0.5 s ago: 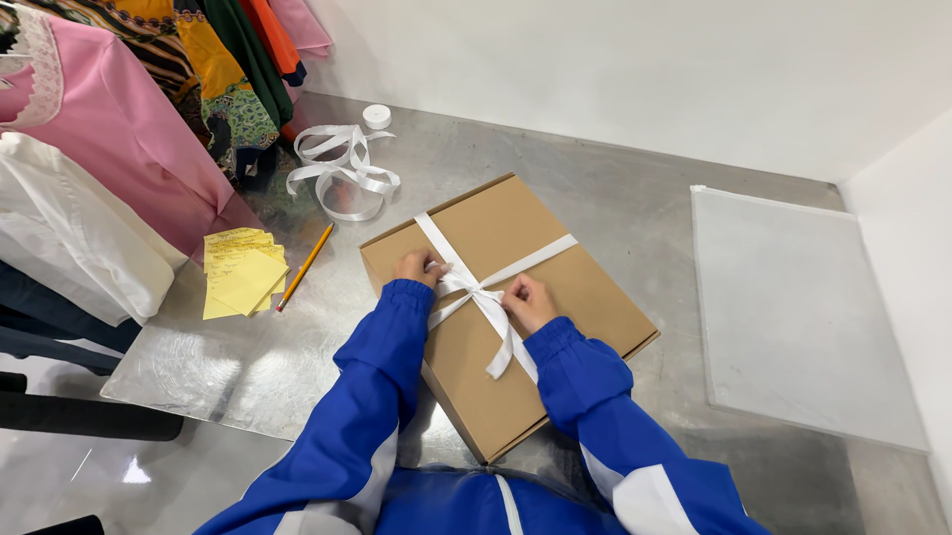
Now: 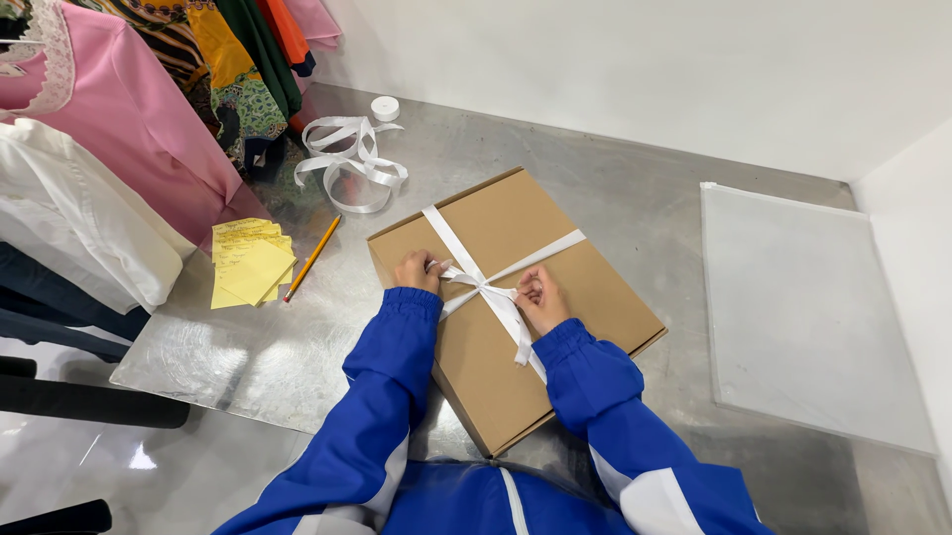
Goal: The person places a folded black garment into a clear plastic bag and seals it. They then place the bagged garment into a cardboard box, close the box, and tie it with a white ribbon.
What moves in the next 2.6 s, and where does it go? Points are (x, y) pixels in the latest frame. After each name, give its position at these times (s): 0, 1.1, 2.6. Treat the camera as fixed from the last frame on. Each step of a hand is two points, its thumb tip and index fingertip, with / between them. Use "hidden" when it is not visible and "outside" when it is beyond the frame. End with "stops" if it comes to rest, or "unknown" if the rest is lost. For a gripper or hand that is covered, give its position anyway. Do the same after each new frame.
left hand: (444, 260)/(434, 262) (438, 261)/(437, 263) (397, 246)/(378, 273)
right hand: (518, 296)/(523, 281) (514, 288)/(523, 278) (638, 315)/(646, 337)

